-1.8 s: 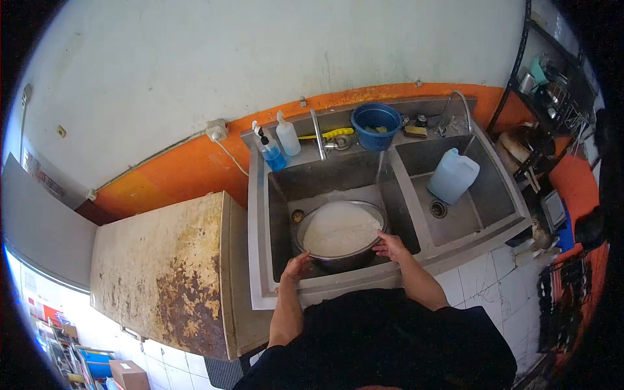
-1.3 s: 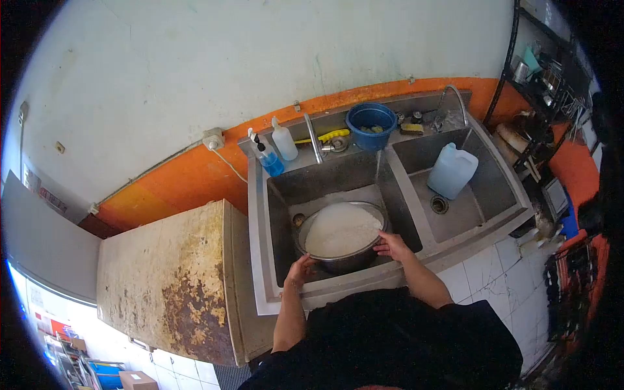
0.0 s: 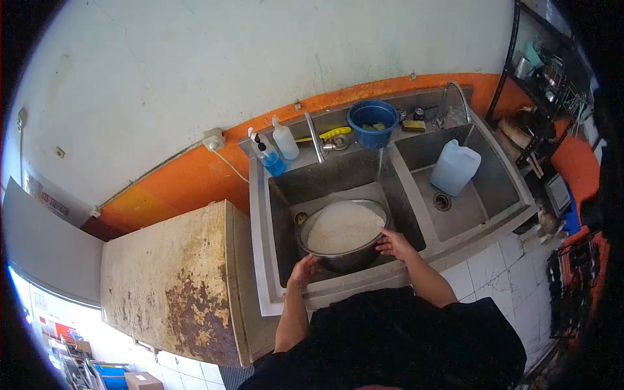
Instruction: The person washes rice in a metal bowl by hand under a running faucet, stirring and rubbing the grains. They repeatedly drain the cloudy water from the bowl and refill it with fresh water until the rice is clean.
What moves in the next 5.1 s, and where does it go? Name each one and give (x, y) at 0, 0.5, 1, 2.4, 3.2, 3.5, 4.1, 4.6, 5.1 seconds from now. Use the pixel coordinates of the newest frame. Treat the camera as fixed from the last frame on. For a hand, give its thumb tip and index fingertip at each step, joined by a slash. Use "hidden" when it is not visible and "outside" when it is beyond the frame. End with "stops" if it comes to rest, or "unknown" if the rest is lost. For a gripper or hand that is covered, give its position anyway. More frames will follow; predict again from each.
left hand: (310, 255)/(317, 255) (310, 255)/(319, 254) (311, 255)/(319, 254) (312, 257)/(321, 251) (312, 261)/(320, 250) (311, 261)/(320, 248) (312, 260)/(319, 247) (312, 259)/(320, 248) (323, 261)/(325, 273)
right hand: (383, 229)/(380, 235) (383, 229)/(380, 234) (383, 229)/(379, 234) (382, 230)/(378, 233) (382, 230)/(378, 233) (382, 231)/(378, 232) (381, 232)/(376, 231) (381, 231)/(376, 232) (378, 234)/(375, 248)

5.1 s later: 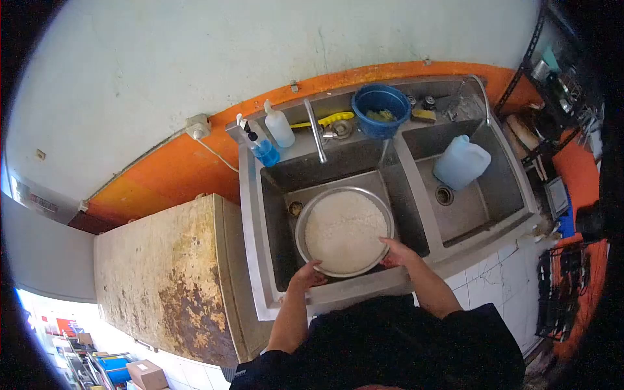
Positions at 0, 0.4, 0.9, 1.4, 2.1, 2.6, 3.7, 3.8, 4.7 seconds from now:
left hand: (320, 261)/(322, 272) (327, 262)/(326, 269) (315, 252)/(320, 259) (311, 244)/(321, 244) (332, 200)/(339, 206) (333, 193)/(337, 194) (331, 245)/(333, 245) stops
right hand: (380, 237)/(375, 250) (372, 234)/(376, 242) (325, 148)/(328, 126) (335, 178)/(323, 150) (348, 212)/(349, 211) (334, 214)/(332, 213) (347, 178)/(333, 192) (349, 179)/(334, 195) (338, 204)/(336, 202)

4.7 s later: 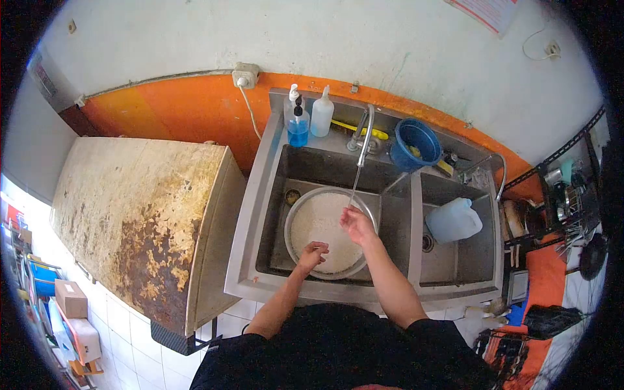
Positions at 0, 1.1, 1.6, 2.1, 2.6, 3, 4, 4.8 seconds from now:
flexible chrome faucet: (369, 133) (357, 135) (353, 133) (354, 130) (360, 131) (371, 133) (378, 138) (374, 142)
left hand: (326, 245)/(325, 245) (269, 282)/(262, 276) (271, 278)/(264, 275) stops
right hand: (350, 209)/(349, 207) (357, 117)/(352, 136) (351, 118)/(350, 136) (350, 118)/(350, 135) (353, 121)/(354, 138) (363, 127)/(363, 142) (367, 132)/(373, 147) (365, 131)/(373, 149)

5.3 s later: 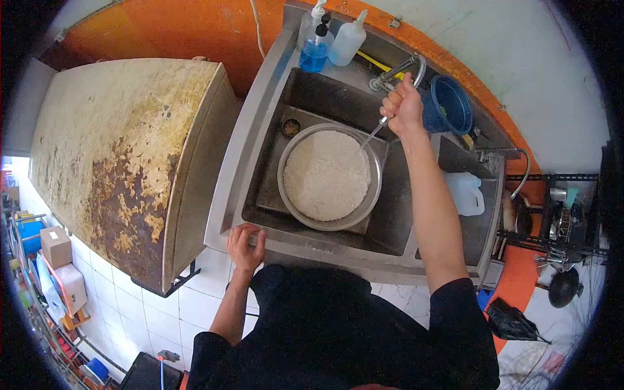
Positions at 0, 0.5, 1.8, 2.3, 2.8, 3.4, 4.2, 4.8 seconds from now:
flexible chrome faucet: (409, 92) (401, 83) (399, 71) (412, 80) (420, 86) (420, 85) (423, 91) (424, 93)
right hand: (410, 73)/(406, 96) (407, 68)/(397, 90) (397, 59)/(388, 79) (404, 71)/(397, 87) (413, 78)/(407, 95) (413, 75)/(410, 94) (415, 79)/(415, 100) (416, 80)/(418, 101)

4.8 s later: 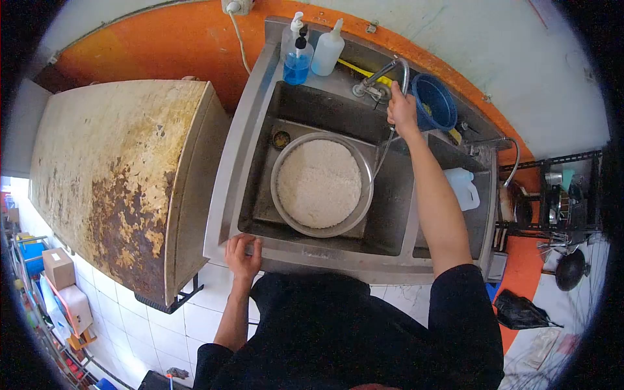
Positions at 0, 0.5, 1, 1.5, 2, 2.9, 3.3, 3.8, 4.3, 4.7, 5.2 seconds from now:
flexible chrome faucet: (403, 94) (403, 88) (402, 85) (396, 81) (384, 76) (369, 74) (367, 80) (378, 87) (394, 94) (391, 92) (383, 89)
right hand: (394, 81)/(398, 102) (393, 80)/(395, 99) (394, 75)/(394, 97) (388, 72)/(387, 93) (375, 64)/(375, 85) (368, 58)/(365, 80) (369, 60)/(364, 83) (378, 69)/(378, 93) (390, 79)/(396, 102) (389, 78)/(391, 101) (384, 73)/(384, 97)

